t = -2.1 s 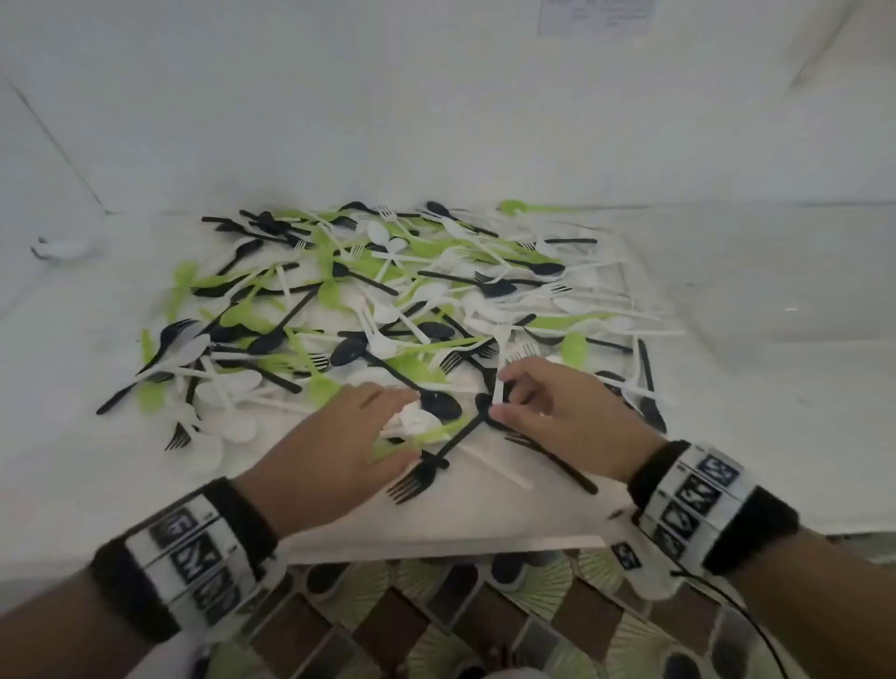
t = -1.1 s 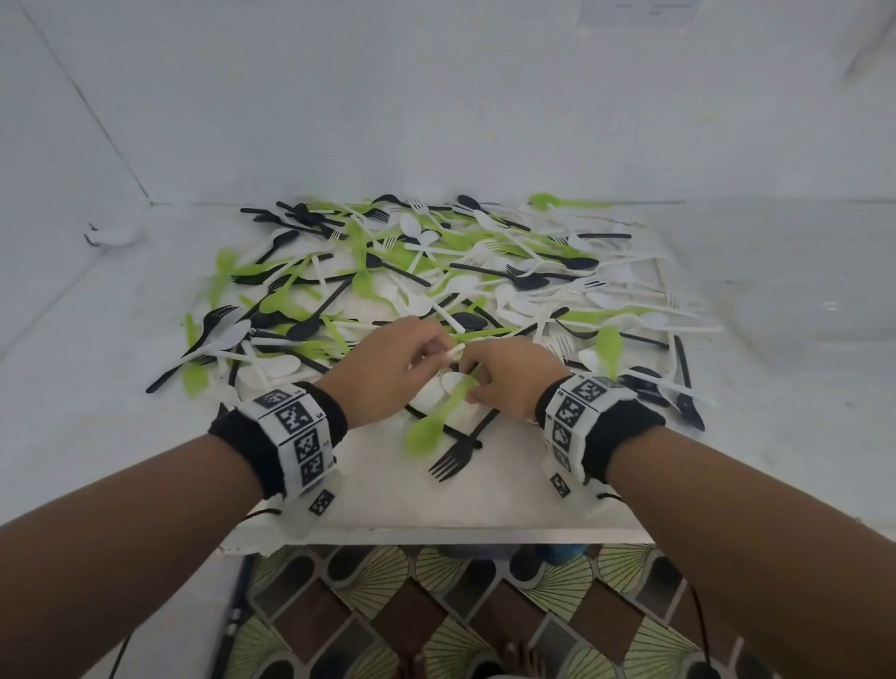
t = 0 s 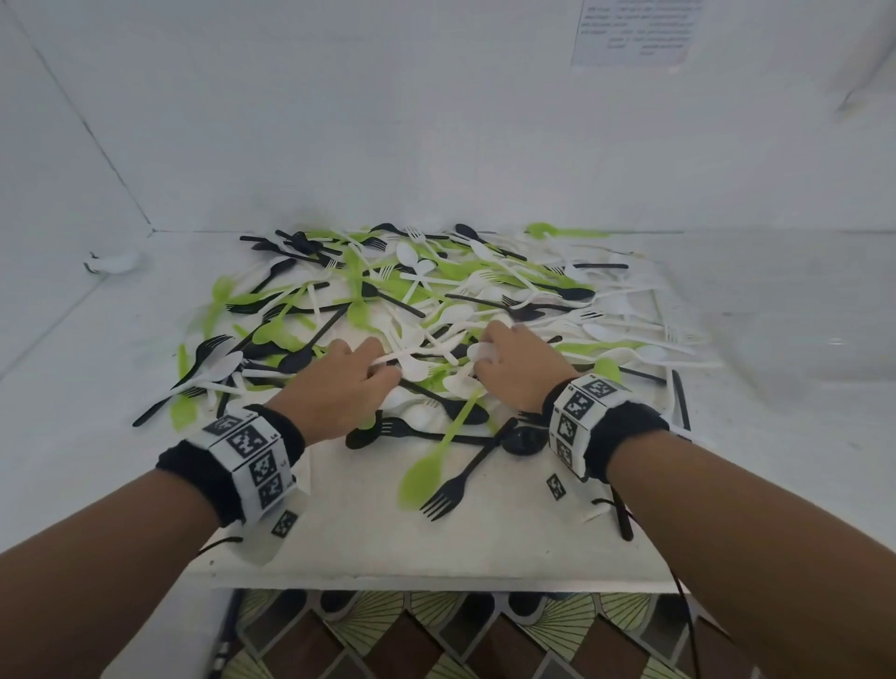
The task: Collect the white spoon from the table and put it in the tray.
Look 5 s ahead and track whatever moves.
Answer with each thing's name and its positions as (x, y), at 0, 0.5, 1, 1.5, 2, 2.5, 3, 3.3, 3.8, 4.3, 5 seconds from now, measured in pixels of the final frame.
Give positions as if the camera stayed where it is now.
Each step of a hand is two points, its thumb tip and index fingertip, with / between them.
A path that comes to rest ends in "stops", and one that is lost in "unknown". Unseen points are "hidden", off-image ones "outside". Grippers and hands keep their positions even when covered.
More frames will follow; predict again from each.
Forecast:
bunch of white plastic spoons: (402, 358) (387, 342) (394, 355) (389, 343) (266, 261) (348, 308) (465, 399) (471, 388) (571, 374) (593, 358) (602, 363)
bunch of white plastic spoons: (480, 351) (466, 352) (483, 292) (473, 328) (420, 363) (411, 364) (554, 278) (611, 337) (656, 358) (642, 376) (676, 353)
left hand: (379, 382)/(373, 380) (374, 349)/(386, 355) (379, 374)/(368, 379) (381, 360)/(366, 368) (284, 286)/(281, 284) (362, 326)/(359, 338) (488, 484)/(464, 390) (483, 454)/(470, 376) (579, 387)/(563, 384) (604, 379)/(584, 384) (612, 392)/(593, 381)
right hand: (481, 357)/(485, 344) (465, 375)/(468, 340) (485, 296)/(492, 293) (472, 331)/(488, 339) (409, 385)/(424, 350) (404, 378)/(415, 364) (521, 267)/(550, 272) (581, 349)/(616, 341) (629, 367)/(660, 358) (617, 395)/(643, 396) (660, 358)/(673, 357)

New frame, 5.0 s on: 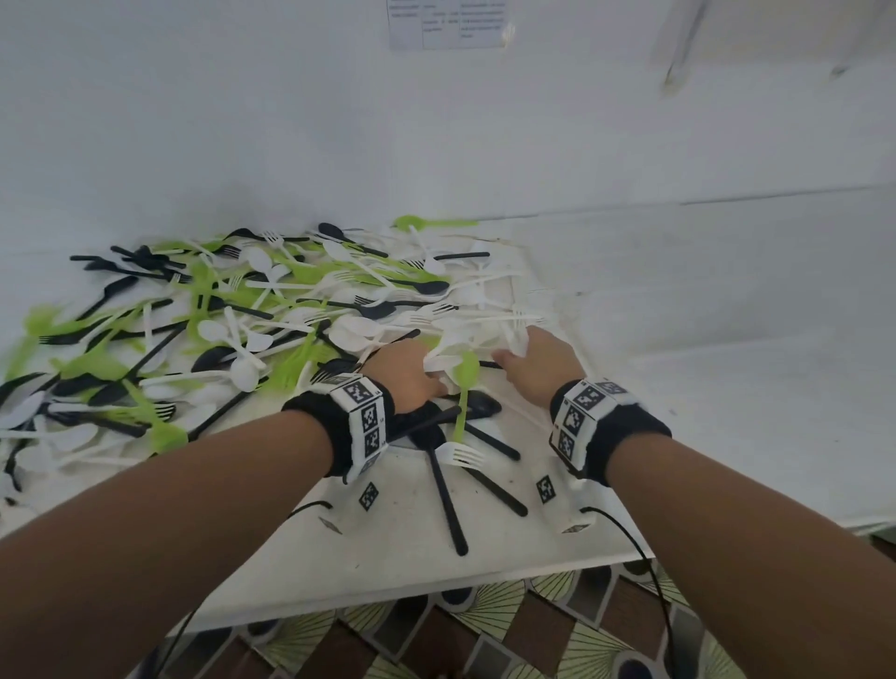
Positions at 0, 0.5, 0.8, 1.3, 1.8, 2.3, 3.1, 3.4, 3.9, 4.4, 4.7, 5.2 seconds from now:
bunch of white plastic spoons: (438, 358) (415, 312) (390, 300) (429, 312) (495, 311) (375, 187) (332, 298) (330, 296) (318, 267) (229, 236) (148, 254) (154, 261)
bunch of white plastic spoons: (514, 340) (484, 358) (466, 354) (524, 299) (550, 306) (481, 292) (425, 265) (387, 347) (394, 361) (401, 287) (348, 300) (340, 299)
left hand: (449, 387)/(432, 378) (416, 335)/(414, 344) (389, 322)/(389, 341) (436, 320)/(419, 328) (492, 321)/(474, 318) (388, 188)/(396, 217) (326, 324)/(313, 313) (323, 318)/(312, 318) (316, 285)/(300, 273) (244, 248)/(241, 256) (188, 272)/(184, 271) (209, 285)/(210, 287)
right hand: (495, 347)/(516, 343) (468, 377)/(494, 373) (450, 381)/(478, 367) (511, 302)/(528, 312) (532, 314)/(543, 324) (469, 304)/(485, 305) (424, 274)/(438, 270) (369, 372)/(389, 351) (409, 422)/(398, 345) (388, 299)/(412, 293) (352, 317)/(363, 300) (337, 313)/(354, 300)

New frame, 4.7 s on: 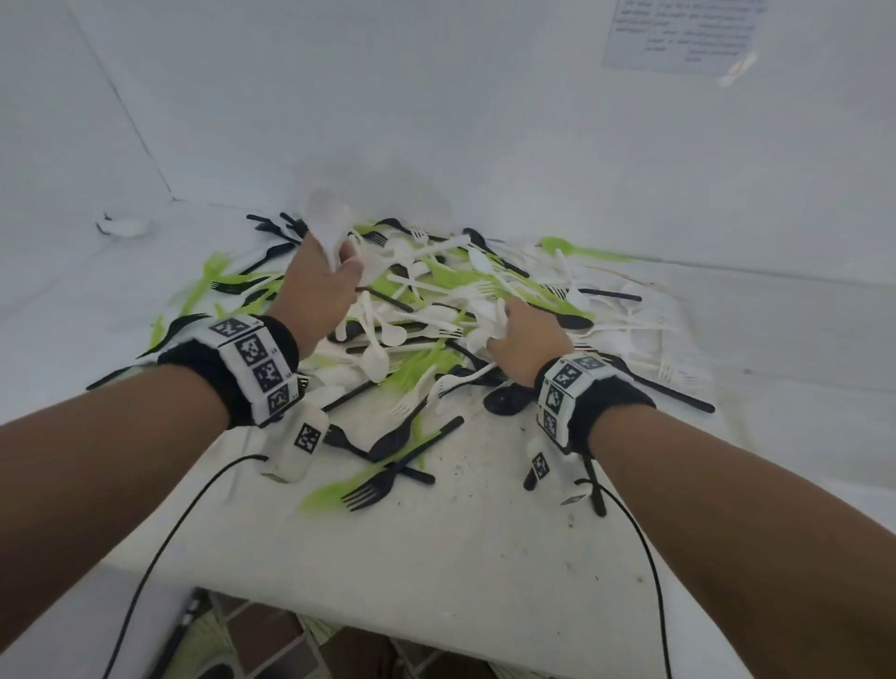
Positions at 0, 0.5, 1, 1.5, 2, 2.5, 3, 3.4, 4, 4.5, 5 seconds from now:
bunch of white plastic spoons: (329, 235) (332, 243) (333, 229) (317, 186) (353, 341) (357, 312) (351, 289) (337, 227) (398, 234) (451, 279) (457, 279)
bunch of white plastic spoons: (489, 318) (477, 312) (464, 298) (451, 231) (391, 290) (408, 310) (454, 267) (489, 258) (542, 282) (600, 289) (629, 259)
left hand: (356, 259)/(354, 258) (371, 276)/(371, 277) (370, 255)/(371, 253) (334, 211)/(347, 216) (335, 342)/(344, 332) (344, 322)/(334, 314) (347, 316)/(331, 297) (350, 253)/(338, 254) (435, 245)/(417, 237) (483, 280)/(491, 277) (488, 296)/(500, 299)
right hand: (490, 336)/(503, 320) (472, 327)/(489, 316) (463, 327)/(480, 301) (439, 242)/(459, 240) (377, 307)/(403, 308) (408, 327)/(418, 322) (454, 289)/(465, 282) (484, 274)/(495, 278) (523, 293)/(555, 289) (571, 298)/(585, 310) (579, 255)/(583, 267)

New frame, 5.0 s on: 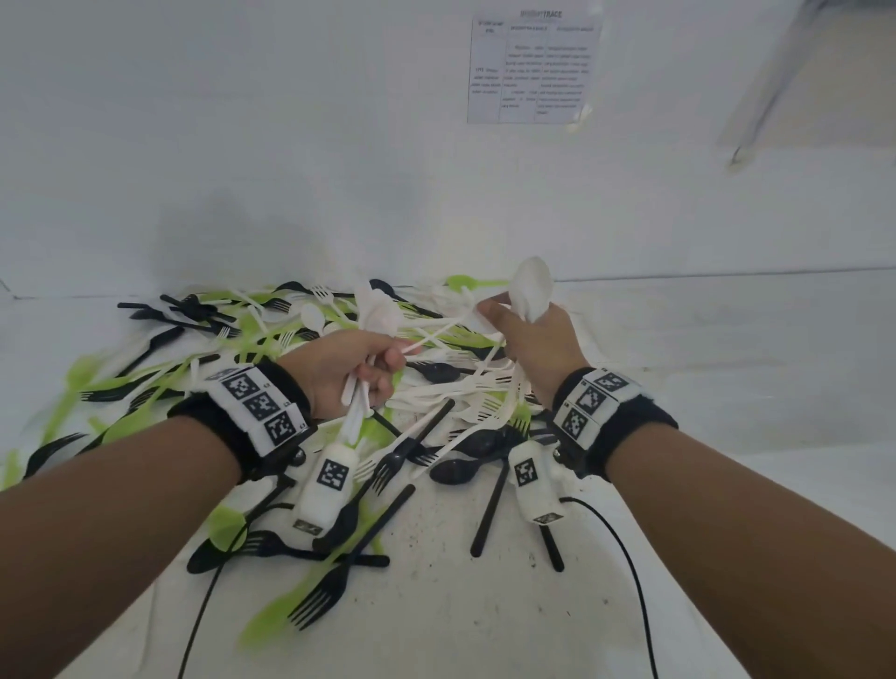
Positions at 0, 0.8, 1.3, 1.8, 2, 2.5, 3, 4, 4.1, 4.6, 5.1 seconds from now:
bunch of white plastic spoons: (372, 343) (387, 306) (430, 317) (421, 310) (409, 318) (406, 323) (401, 321) (465, 359) stops
bunch of white plastic spoons: (529, 297) (501, 304) (519, 306) (509, 310) (520, 308) (509, 314) (516, 314) (522, 330) (519, 328) (530, 317) (530, 312)
left hand: (407, 355)/(419, 353) (428, 323)/(414, 320) (443, 349)/(426, 350) (449, 321)/(439, 331) (438, 339)/(426, 349) (417, 340)/(424, 335) (422, 330)/(431, 346) (451, 355)/(456, 364) (452, 352)/(460, 352) (467, 355)/(481, 351) (487, 328)/(480, 323)
right hand: (485, 301)/(491, 309) (464, 313)/(472, 319) (479, 309)/(479, 325) (475, 309)/(478, 318) (481, 314)/(480, 325) (480, 311)/(485, 325) (487, 306)/(487, 320) (476, 335)/(471, 343) (480, 331)/(473, 337) (484, 321)/(478, 325) (472, 316)/(469, 319)

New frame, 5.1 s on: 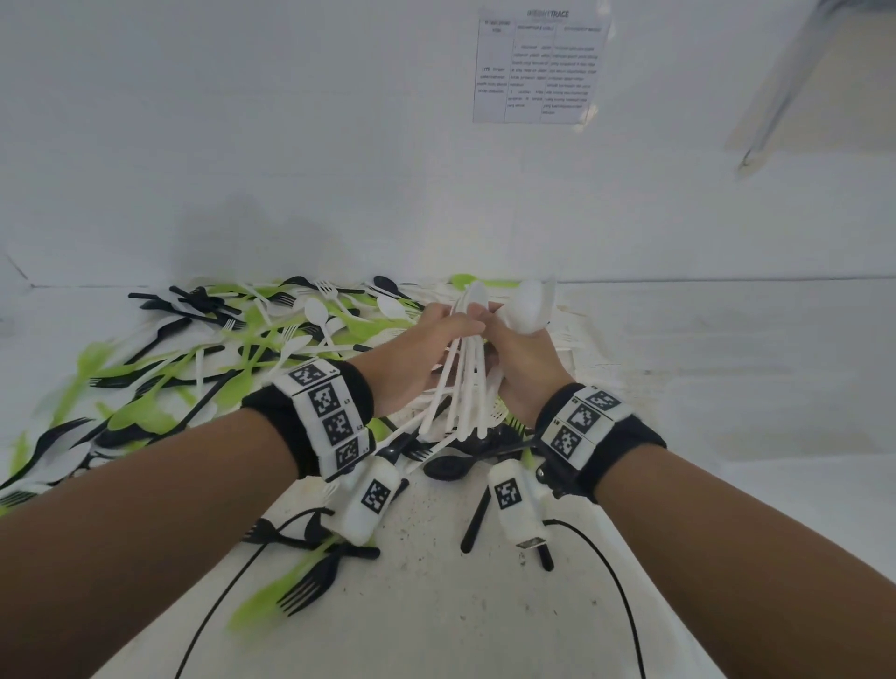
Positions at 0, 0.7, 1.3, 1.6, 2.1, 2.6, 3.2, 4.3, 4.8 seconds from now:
bunch of white plastic spoons: (465, 357) (430, 348) (440, 361) (434, 361) (424, 363) (423, 361) (416, 357) (412, 365) (406, 367)
bunch of white plastic spoons: (528, 311) (525, 311) (484, 320) (478, 319) (469, 324) (479, 313) (458, 315) (462, 305) (482, 309)
left hand: (483, 325)/(478, 320) (450, 334)/(455, 322) (451, 335)/(489, 337) (453, 328)/(482, 331) (440, 347)/(465, 346) (442, 338)/(434, 336) (439, 320)/(412, 315) (431, 344)/(420, 325) (418, 335)/(413, 329)
right hand: (470, 313)/(467, 316) (492, 300)/(520, 314) (453, 321)/(468, 308) (449, 321)/(433, 324) (443, 349)/(421, 340) (454, 335)/(472, 321) (431, 338)/(409, 340) (431, 324)/(419, 328) (455, 321)/(434, 322)

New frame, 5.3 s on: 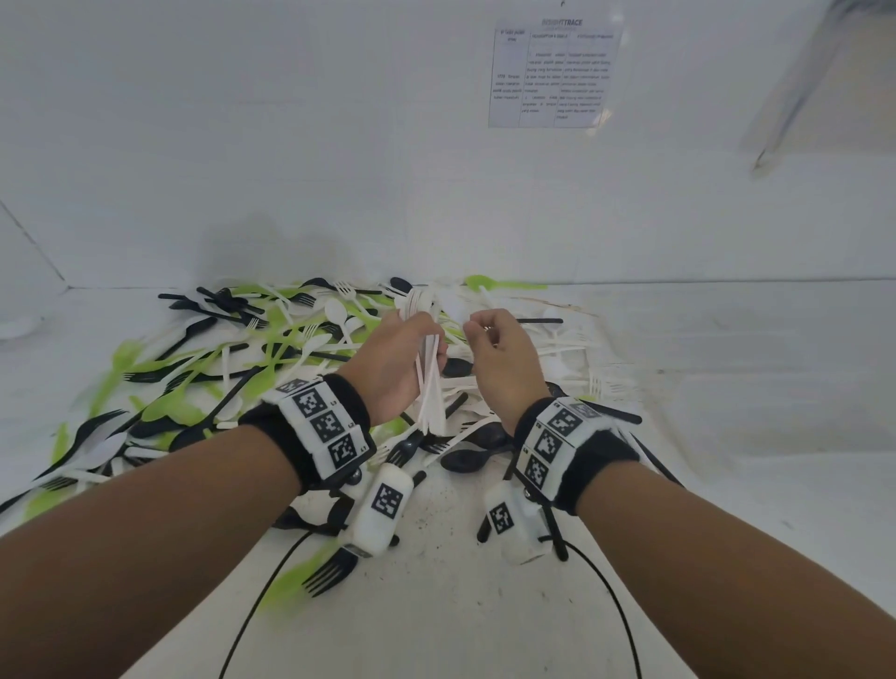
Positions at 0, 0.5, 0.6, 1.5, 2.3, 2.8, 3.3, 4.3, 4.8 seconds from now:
bunch of white plastic spoons: (428, 361) (430, 362) (430, 358) (418, 351) (424, 329) (455, 341) (714, 372) (755, 413) (765, 427)
left hand: (442, 331)/(423, 326) (441, 318)/(459, 321) (430, 307)/(465, 317) (413, 289)/(454, 309) (422, 284)/(423, 302) (437, 345)/(455, 322) (682, 379)/(699, 357) (697, 402)/(702, 390) (664, 382)/(662, 350)
right hand: (473, 319)/(468, 321) (428, 326)/(427, 312) (422, 337)/(427, 314) (421, 325)/(421, 311) (434, 353)/(414, 311) (476, 363)/(486, 350) (714, 391)/(713, 378) (752, 428)/(737, 403) (738, 364)/(730, 368)

